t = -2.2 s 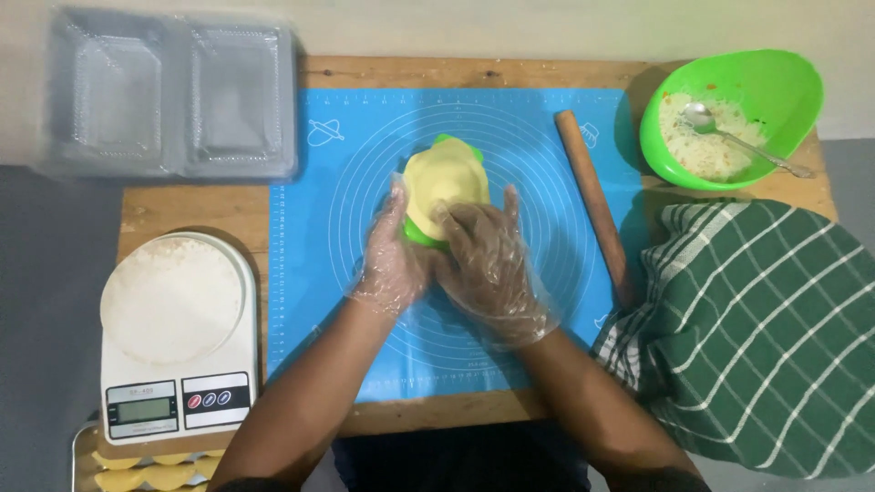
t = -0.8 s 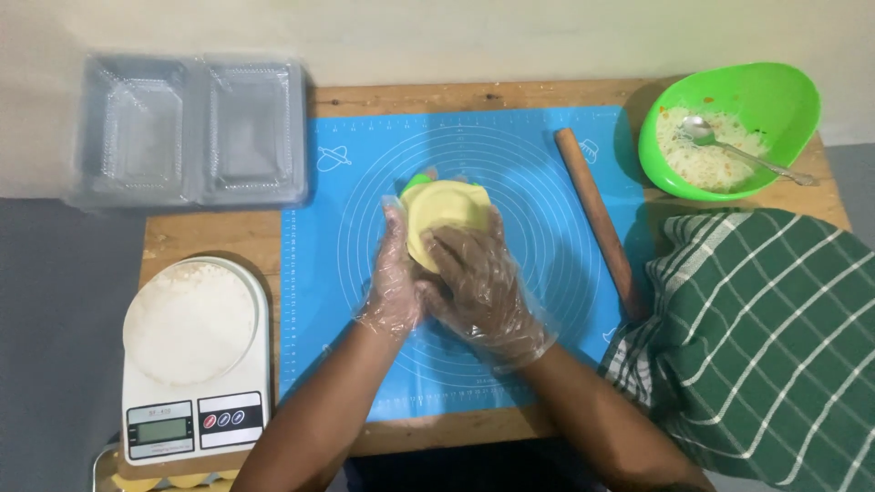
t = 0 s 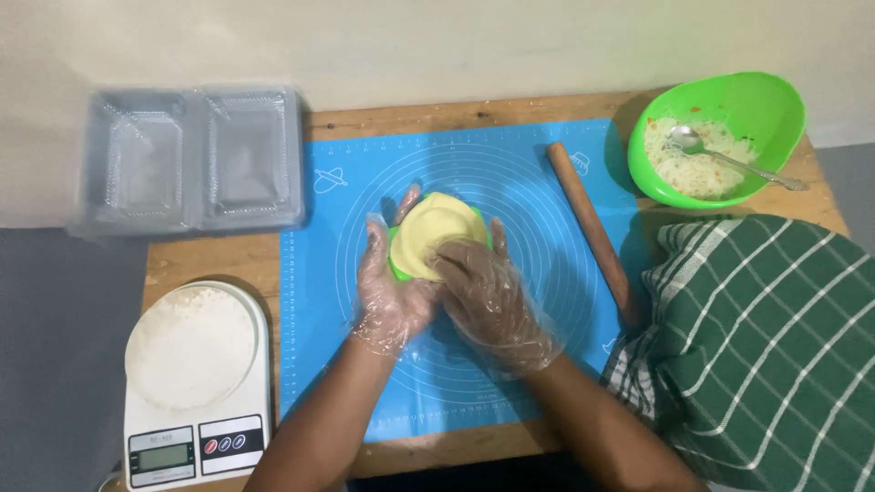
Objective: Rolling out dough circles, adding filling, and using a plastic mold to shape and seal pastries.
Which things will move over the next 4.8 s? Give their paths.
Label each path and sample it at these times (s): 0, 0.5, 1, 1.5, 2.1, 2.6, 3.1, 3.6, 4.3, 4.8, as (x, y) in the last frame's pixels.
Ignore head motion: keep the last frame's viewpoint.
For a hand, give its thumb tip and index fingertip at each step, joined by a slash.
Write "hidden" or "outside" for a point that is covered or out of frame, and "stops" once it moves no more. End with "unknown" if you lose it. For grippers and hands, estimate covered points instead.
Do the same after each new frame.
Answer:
metal spoon: (727, 160) (727, 160) (727, 160) (727, 160) (727, 160) (727, 160) (727, 160) (727, 160) (718, 140) (712, 128)
left hand: (367, 213)/(417, 192) (386, 222)/(424, 192) (369, 222)/(418, 194) (369, 214)/(425, 211) (395, 214)/(432, 210) (381, 217)/(418, 202) (382, 218)/(419, 204) (389, 222)/(416, 210) (368, 230)/(423, 200) (372, 209)/(423, 175)
right hand: (427, 285)/(431, 261) (423, 282)/(433, 252) (416, 292)/(434, 250) (417, 296)/(426, 258) (414, 302)/(414, 252) (433, 291)/(433, 242) (466, 274)/(455, 241) (435, 289)/(434, 246) (714, 60)/(724, 54) (736, 129)/(734, 130)

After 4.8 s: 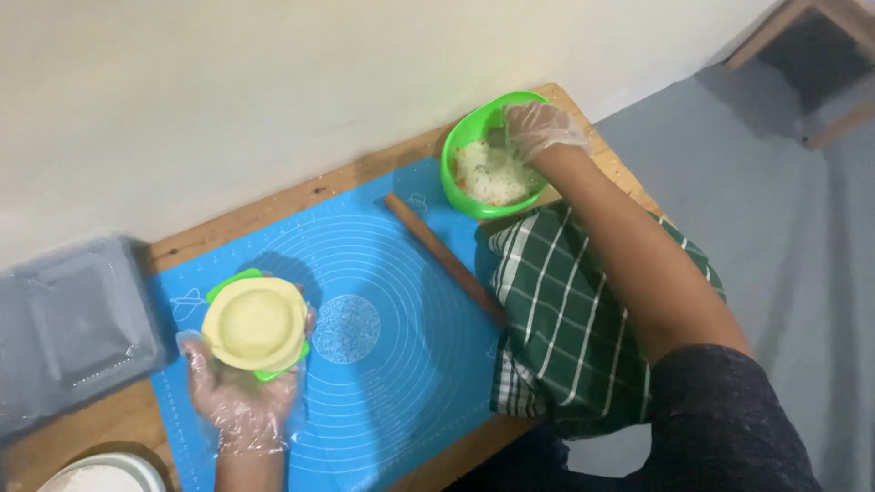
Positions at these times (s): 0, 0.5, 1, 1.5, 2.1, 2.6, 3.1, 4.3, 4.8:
green plastic pastry mold: (257, 325) (239, 313) (297, 287) (418, 205) (412, 199) (413, 197) (436, 184) stops
yellow dough circle: (254, 324) (238, 313) (296, 284) (418, 201) (412, 194) (414, 193) (437, 179) (433, 183) (434, 185)
metal spoon: (499, 139) (505, 126) (513, 110) (527, 82) (505, 122) (506, 115) (522, 63) (437, 153) (440, 154)
left hand: (184, 341)/(241, 281) (164, 327)/(230, 268) (224, 289)/(282, 245) (360, 185)/(408, 170) (359, 175)/(398, 165) (361, 175)/(401, 162) (383, 159)/(426, 151) (377, 165)/(425, 157) (376, 168)/(422, 161)
right hand: (520, 133)/(522, 132) (515, 125)/(526, 137) (510, 107)/(534, 111) (528, 81)/(556, 91) (509, 114)/(529, 129) (497, 116)/(529, 117) (514, 69)/(527, 99) (449, 135)/(457, 150) (457, 138)/(458, 153)

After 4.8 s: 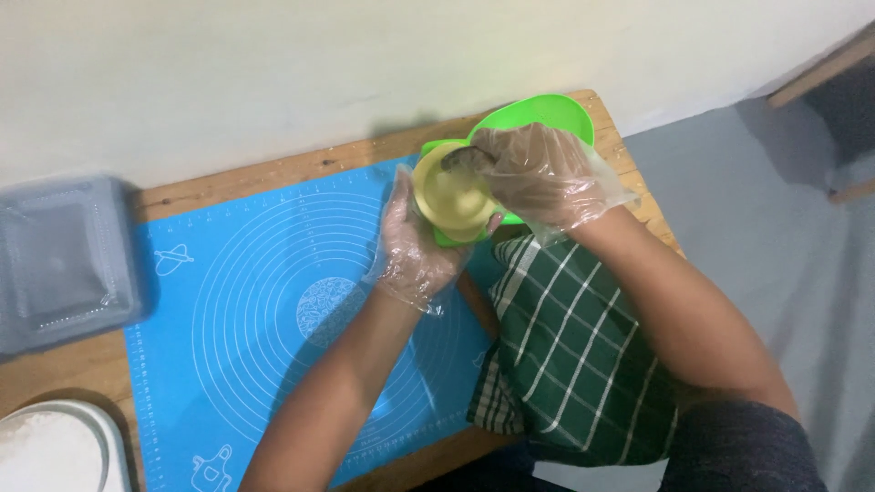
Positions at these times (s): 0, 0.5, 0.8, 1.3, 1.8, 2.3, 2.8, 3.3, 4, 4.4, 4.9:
green plastic pastry mold: (454, 193) (457, 194) (456, 194) (442, 197) (424, 201) (382, 226) (293, 272) (253, 292) (219, 299) stops
yellow dough circle: (454, 191) (457, 193) (457, 192) (444, 194) (426, 200) (378, 225) (292, 273) (252, 292) (219, 298) (226, 299) (217, 302)
metal spoon: (466, 159) (465, 153) (468, 135) (526, 128) (519, 147) (513, 165) stops
left hand: (396, 163)/(445, 163) (399, 160)/(450, 162) (400, 164)/(448, 163) (386, 174)/(429, 165) (367, 176)/(407, 171) (324, 203)/(367, 193) (225, 252)/(275, 230) (184, 279)/(229, 254) (146, 297)/(196, 266) (157, 297)/(204, 266) (155, 293)/(201, 269)
right hand: (489, 147)/(486, 162) (482, 145)/(471, 157) (487, 129)/(474, 147) (517, 112)/(545, 136) (486, 143)/(489, 136) (377, 239)/(391, 218) (320, 254)/(328, 250) (272, 299)/(279, 263) (249, 280)/(258, 259) (245, 294)/(248, 267) (234, 320)/(239, 280)

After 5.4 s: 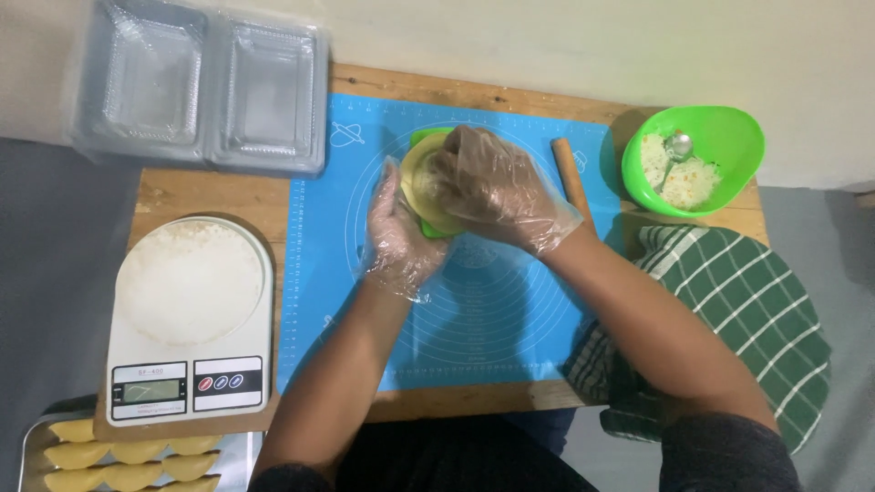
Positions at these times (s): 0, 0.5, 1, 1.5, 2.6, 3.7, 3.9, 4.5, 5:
green plastic pastry mold: (437, 182) (436, 183) (438, 184) (442, 186) (443, 187) (411, 190) (437, 173) (501, 203) (480, 217)
yellow dough circle: (432, 180) (433, 180) (435, 181) (442, 185) (443, 185) (412, 196) (437, 171) (502, 200) (480, 217)
left hand: (386, 154)/(435, 149) (386, 148)/(433, 148) (387, 150)/(439, 148) (388, 158)/(432, 151) (383, 158)/(442, 146) (360, 164)/(387, 149) (390, 154)/(417, 137) (534, 227)/(497, 192) (474, 216)/(471, 193)
right hand: (434, 181)/(449, 161) (451, 224)/(434, 155) (446, 234)/(425, 163) (471, 195)/(449, 157) (486, 144)/(470, 117) (430, 226)/(426, 158) (452, 207)/(467, 148) (548, 173)/(520, 180) (500, 197)/(490, 212)

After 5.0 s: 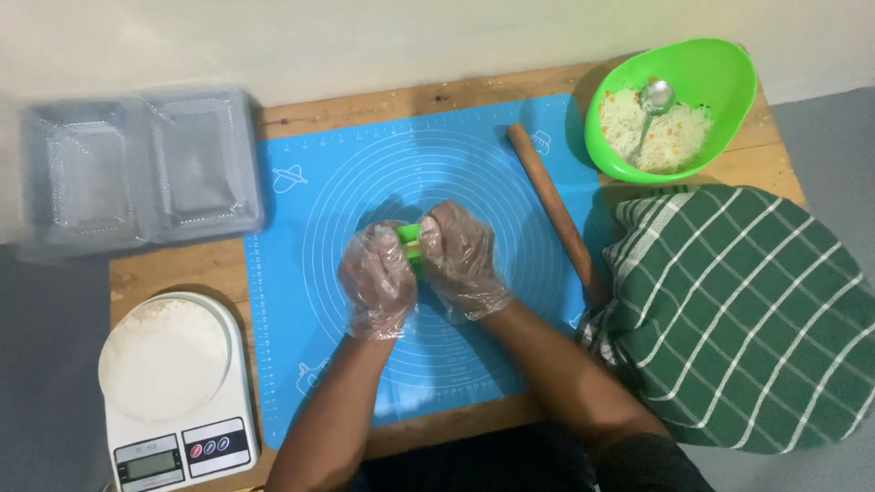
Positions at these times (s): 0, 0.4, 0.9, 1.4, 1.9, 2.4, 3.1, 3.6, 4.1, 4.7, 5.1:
left hand: (405, 246)/(388, 228) (401, 236)/(395, 230) (400, 226)/(394, 225) (405, 233)/(397, 237) (394, 230)/(384, 229) (378, 218)/(374, 217) (388, 225)/(392, 223) (402, 224)/(408, 222) (388, 222)/(396, 248) (411, 231)/(406, 251) (401, 237)/(400, 236)
right hand: (429, 220)/(430, 235) (431, 222)/(438, 238) (440, 210)/(442, 220) (426, 221)/(438, 236) (419, 230)/(433, 245) (426, 220)/(418, 230) (424, 223)/(437, 235) (419, 224)/(430, 231) (422, 217)/(437, 223) (425, 232)/(434, 238) (428, 226)/(439, 240)

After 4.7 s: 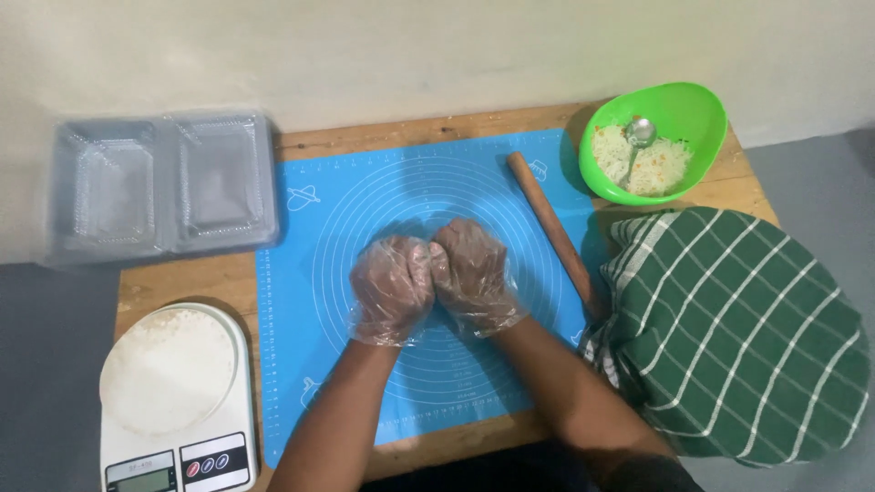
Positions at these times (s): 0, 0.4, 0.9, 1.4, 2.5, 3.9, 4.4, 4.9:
left hand: (417, 244)/(412, 266) (413, 241)/(412, 241) (409, 238)/(408, 229) (404, 245)/(409, 233) (398, 247)/(395, 232) (392, 247)/(395, 239) (381, 246)/(380, 232) (400, 248)/(398, 239)
right hand: (433, 242)/(440, 250) (435, 238)/(445, 253) (433, 232)/(440, 246) (457, 225)/(453, 236) (456, 227)/(454, 237) (441, 231)/(441, 249) (443, 236)/(439, 243) (434, 237)/(443, 254)

